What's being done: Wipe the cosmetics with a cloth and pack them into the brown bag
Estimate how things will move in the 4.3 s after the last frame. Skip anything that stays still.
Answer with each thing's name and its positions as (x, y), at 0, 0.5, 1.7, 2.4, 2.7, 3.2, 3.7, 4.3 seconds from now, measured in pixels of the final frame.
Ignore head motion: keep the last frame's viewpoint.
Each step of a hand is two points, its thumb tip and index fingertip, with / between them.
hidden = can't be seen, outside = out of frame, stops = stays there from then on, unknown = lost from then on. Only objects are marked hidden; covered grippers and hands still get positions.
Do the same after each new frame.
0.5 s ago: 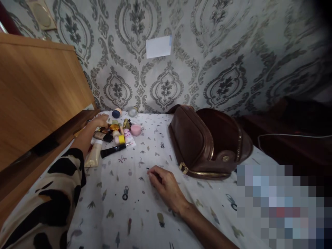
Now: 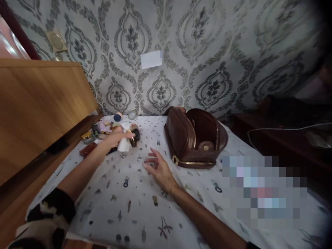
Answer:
white wiping cloth: (124, 144) (140, 168) (149, 161) (138, 148) (139, 150) (137, 151) (143, 150) (139, 156)
square gold and black compact: (135, 136) (156, 153) (154, 168) (147, 158) (149, 160) (149, 160) (155, 154) (153, 157)
left hand: (135, 135)/(135, 127) (145, 150)/(147, 155) (153, 167)/(157, 155) (141, 151)/(141, 149) (142, 150)/(142, 149) (142, 150)/(141, 148) (148, 157)/(148, 149) (142, 152)/(142, 149)
right hand: (144, 164)/(148, 150) (150, 162)/(156, 149) (144, 178)/(147, 160) (145, 178)/(152, 151) unknown

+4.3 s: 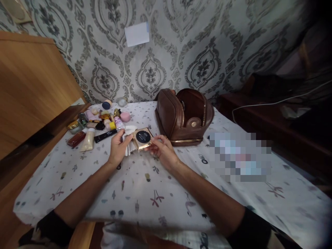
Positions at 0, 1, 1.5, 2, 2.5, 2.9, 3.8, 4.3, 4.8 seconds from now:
white wiping cloth: (130, 138) (129, 139) (134, 137) (136, 142) (149, 138) (145, 141) (128, 143) (130, 143) (141, 141)
square gold and black compact: (143, 138) (143, 137) (146, 135) (147, 135) (150, 147) (152, 134) (142, 139) (140, 140) (147, 134)
left hand: (132, 134)/(132, 132) (132, 134)/(131, 134) (139, 140)/(136, 136) (137, 139)/(135, 139) (143, 146)/(150, 139) (139, 145)/(145, 142) (133, 133)/(130, 136) (129, 131)/(131, 134) (140, 141)/(140, 133)
right hand: (149, 136)/(154, 138) (148, 138)/(154, 137) (145, 143)/(152, 129) (143, 146)/(155, 129) (141, 152)/(148, 133) (144, 145)/(157, 130) (141, 150)/(151, 128) (138, 151)/(145, 139) (144, 140)/(144, 137)

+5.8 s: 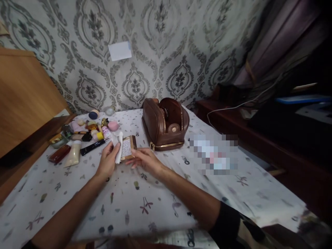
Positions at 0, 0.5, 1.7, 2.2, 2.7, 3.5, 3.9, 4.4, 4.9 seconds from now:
white wiping cloth: (119, 147) (119, 147) (125, 152) (125, 151) (123, 150) (97, 112) (102, 113) (110, 109) (107, 110)
square gold and black compact: (127, 147) (148, 112) hidden hidden hidden hidden hidden hidden hidden
left hand: (121, 142)/(123, 140) (121, 142)/(120, 146) (127, 146)/(124, 147) (129, 151)/(124, 147) (125, 144)/(126, 145) (97, 115)/(95, 106) (100, 115)/(102, 109) (116, 113)/(110, 107) unknown
right hand: (130, 150)/(127, 155) (153, 115)/(153, 117) (164, 117)/(163, 114) (167, 119)/(163, 115) (155, 107)/(152, 105) (118, 154)/(116, 152) (118, 153)/(116, 154) (121, 156)/(116, 156) (121, 155)/(117, 155)

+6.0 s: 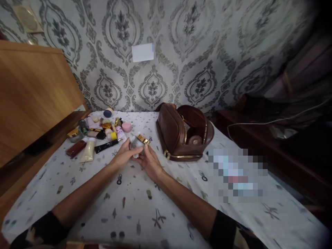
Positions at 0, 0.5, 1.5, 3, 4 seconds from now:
white wiping cloth: (132, 145) (150, 150) (133, 157) (139, 165) (144, 166)
frosted jar with gold lid: (139, 142) (154, 154) (144, 156) (144, 166) (146, 159)
left hand: (142, 146)/(141, 138) (147, 159)/(148, 151) (135, 151)/(134, 153) (139, 160)/(143, 156) (144, 164)/(141, 147)
right hand: (144, 143)/(140, 143) (152, 150)/(153, 149) (141, 169)/(142, 149) (144, 171)/(140, 155) (143, 166)/(146, 153)

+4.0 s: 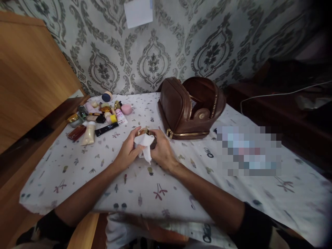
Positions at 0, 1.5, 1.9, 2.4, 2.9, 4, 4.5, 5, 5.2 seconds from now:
white wiping cloth: (145, 145) (128, 139) (135, 128) (144, 130) (134, 137) (138, 132) (141, 133) (135, 132) (135, 138)
frosted jar with gold lid: (147, 138) (137, 132) (141, 138) (141, 142) (142, 141) (139, 141) (139, 143) (138, 140) (139, 144)
left hand: (144, 143)/(141, 127) (141, 138)/(135, 122) (137, 135)/(140, 130) (148, 152)/(140, 124) (142, 142)/(140, 132) (144, 147)/(142, 130) (145, 149)/(143, 131) (140, 140)/(138, 129) (141, 142)/(139, 132)
right hand: (144, 145)/(146, 132) (145, 132)/(140, 132) (146, 134)/(142, 130) (145, 133)/(146, 138) (145, 135)/(146, 135) (144, 135)/(143, 137) (142, 136)/(143, 140) (140, 140)/(143, 135) (141, 136)/(143, 140)

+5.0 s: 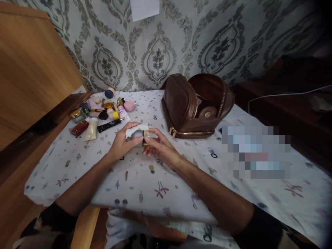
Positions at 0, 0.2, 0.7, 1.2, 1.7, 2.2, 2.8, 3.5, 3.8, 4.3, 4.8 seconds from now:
white wiping cloth: (137, 129) (138, 135) (142, 129) (146, 132) (144, 134) (139, 132) (132, 139) (139, 144) (154, 149) stops
frosted jar with gold lid: (141, 137) (141, 141) (142, 138) (145, 140) (153, 126) (151, 131) (147, 128) (151, 126) (159, 129) (160, 124) (222, 63)
left hand: (142, 137)/(140, 126) (143, 139)/(142, 129) (145, 141)/(142, 126) (141, 137)/(145, 131) (142, 138)/(145, 137) (138, 133)/(141, 128) (133, 128)/(132, 130) (136, 133)/(136, 133) (146, 138)/(157, 124) (155, 129)/(162, 118) (230, 66)/(221, 52)
right hand: (143, 137)/(145, 133) (144, 133)/(146, 137) (148, 132)/(147, 133) (146, 134)/(145, 139) (158, 123)/(153, 130) (156, 125)/(155, 129) (153, 128)/(155, 126) (152, 130)/(159, 118) (152, 132)/(162, 115) (162, 126)/(167, 112) (159, 130)/(154, 126)

